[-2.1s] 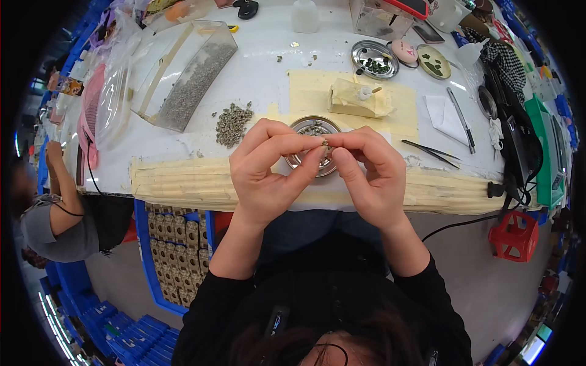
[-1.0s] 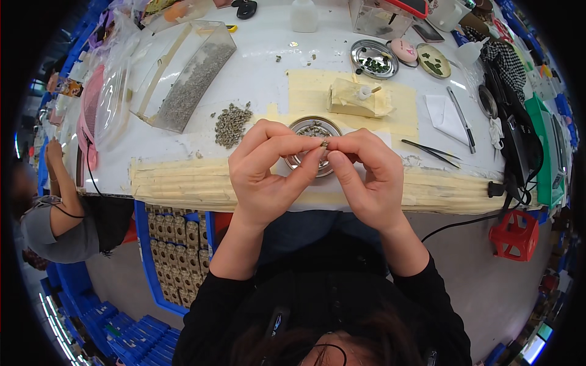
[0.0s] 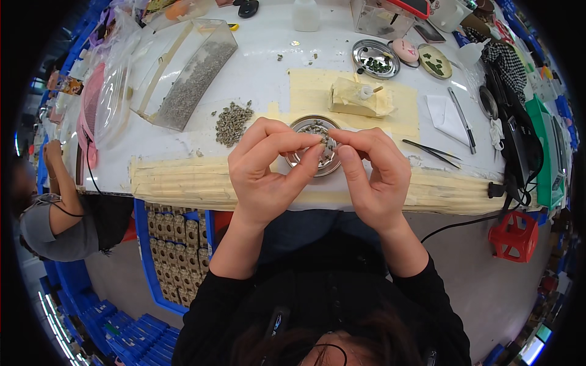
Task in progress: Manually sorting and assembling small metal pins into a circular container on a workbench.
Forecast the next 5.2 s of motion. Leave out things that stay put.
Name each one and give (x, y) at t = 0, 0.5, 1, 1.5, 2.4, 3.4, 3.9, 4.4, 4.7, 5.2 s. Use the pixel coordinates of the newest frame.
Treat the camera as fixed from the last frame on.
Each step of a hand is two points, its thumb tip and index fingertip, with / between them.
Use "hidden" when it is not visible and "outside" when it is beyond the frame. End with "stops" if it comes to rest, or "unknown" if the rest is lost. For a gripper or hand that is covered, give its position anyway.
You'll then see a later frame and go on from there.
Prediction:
small metal jewelry piece: (324, 141) (312, 154) hidden hidden hidden hidden hidden hidden hidden hidden
small metal jewelry piece: hidden hidden hidden hidden (327, 133) (340, 147) (333, 141) stops
needle applicator with tan handle: (375, 90) (375, 90) (375, 90) (375, 90) (375, 90) (375, 90) (375, 90) (379, 89) (369, 125) (360, 131)
left hand: (314, 148)/(314, 137) (301, 160)/(303, 151) (226, 120)/(225, 113) (246, 101)/(241, 99) (326, 148)/(322, 122) (330, 157)/(328, 145) (323, 148)/(322, 138) stops
right hand: (339, 148)/(336, 131) (345, 147)/(341, 135) (346, 146)/(340, 137) (346, 148)/(341, 138) (340, 150)/(340, 138) (342, 152)/(343, 137) (386, 113)/(389, 96) (388, 92)/(392, 86) (387, 123)/(387, 115) (372, 128)/(372, 120)

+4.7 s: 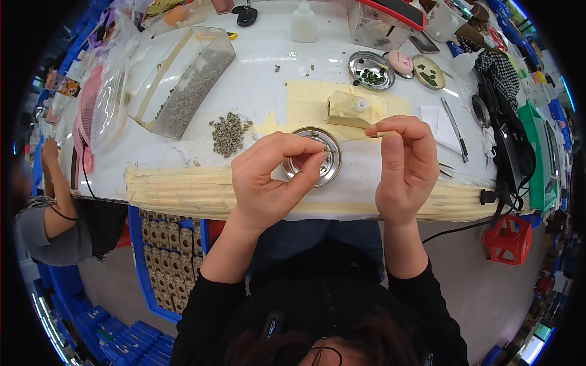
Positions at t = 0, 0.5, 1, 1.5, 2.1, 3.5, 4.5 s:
needle applicator with tan handle: (364, 138) (356, 144) (355, 144) (356, 143) (381, 95) (370, 106) (370, 106)
right hand: (382, 136)/(382, 128) (367, 140)/(368, 133) (364, 142)/(365, 134) (369, 139)/(367, 133) (390, 94)/(397, 90) (334, 157)/(332, 156) (326, 167)/(324, 147)

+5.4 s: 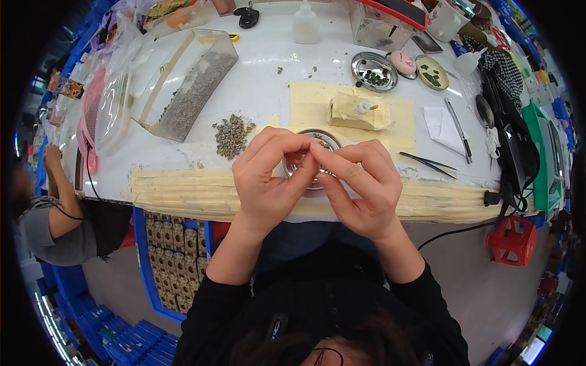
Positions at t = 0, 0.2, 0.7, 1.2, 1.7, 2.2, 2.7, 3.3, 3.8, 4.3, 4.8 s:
small metal jewelry piece: (320, 145) (319, 143) (327, 147) (334, 151) (337, 157) (336, 157) (335, 157) (335, 156) (332, 155) (328, 154) (325, 153)
left hand: (312, 149)/(312, 141) (311, 148)/(311, 140) (313, 154)/(312, 145) (323, 156)/(325, 150) (328, 163)/(327, 154) (326, 157)/(330, 149) (326, 165)/(328, 156) (324, 163)/(324, 152) (318, 154)/(315, 145) stops
right hand: (322, 173)/(317, 146) (324, 168)/(324, 139) (326, 164)/(325, 145) (335, 153)/(341, 146) (338, 154)/(336, 156) (340, 151)/(345, 151) (339, 154)/(336, 155) (338, 157)/(337, 158) (330, 165)/(328, 145) (320, 174)/(319, 154) (330, 163)/(332, 146)

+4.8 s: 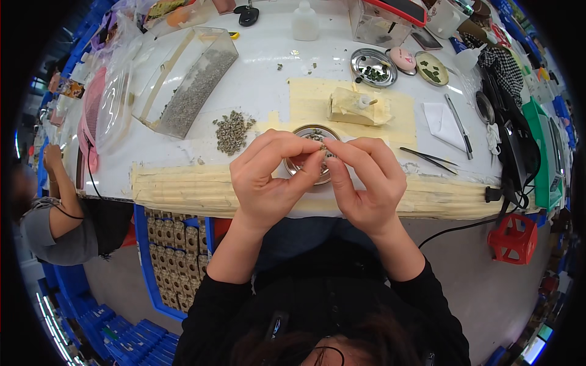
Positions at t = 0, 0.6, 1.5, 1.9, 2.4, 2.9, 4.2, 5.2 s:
right hand: (329, 158)/(331, 140) (321, 168)/(323, 138) (329, 158)/(324, 142) (317, 169)/(319, 135) (321, 165)/(322, 137) (318, 173)/(322, 131) (313, 178)/(313, 144) (319, 172)/(320, 133)

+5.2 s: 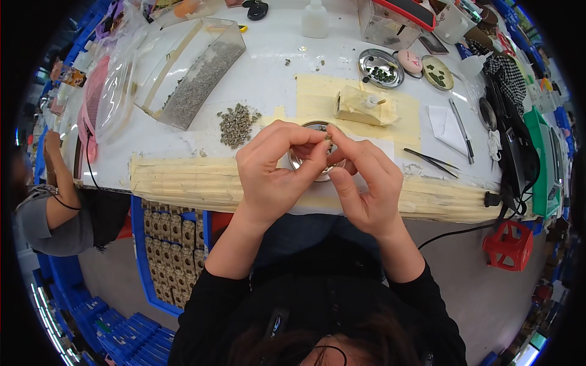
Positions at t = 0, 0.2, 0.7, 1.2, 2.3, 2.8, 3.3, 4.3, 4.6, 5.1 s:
right hand: (325, 169)/(328, 130) (319, 174)/(325, 135) (320, 168)/(323, 143) (330, 158)/(331, 136) (334, 164)/(333, 136) (330, 164)/(330, 136) (330, 166)/(333, 133) (332, 161)/(332, 135) (328, 172)/(330, 137) (329, 163)/(329, 139)

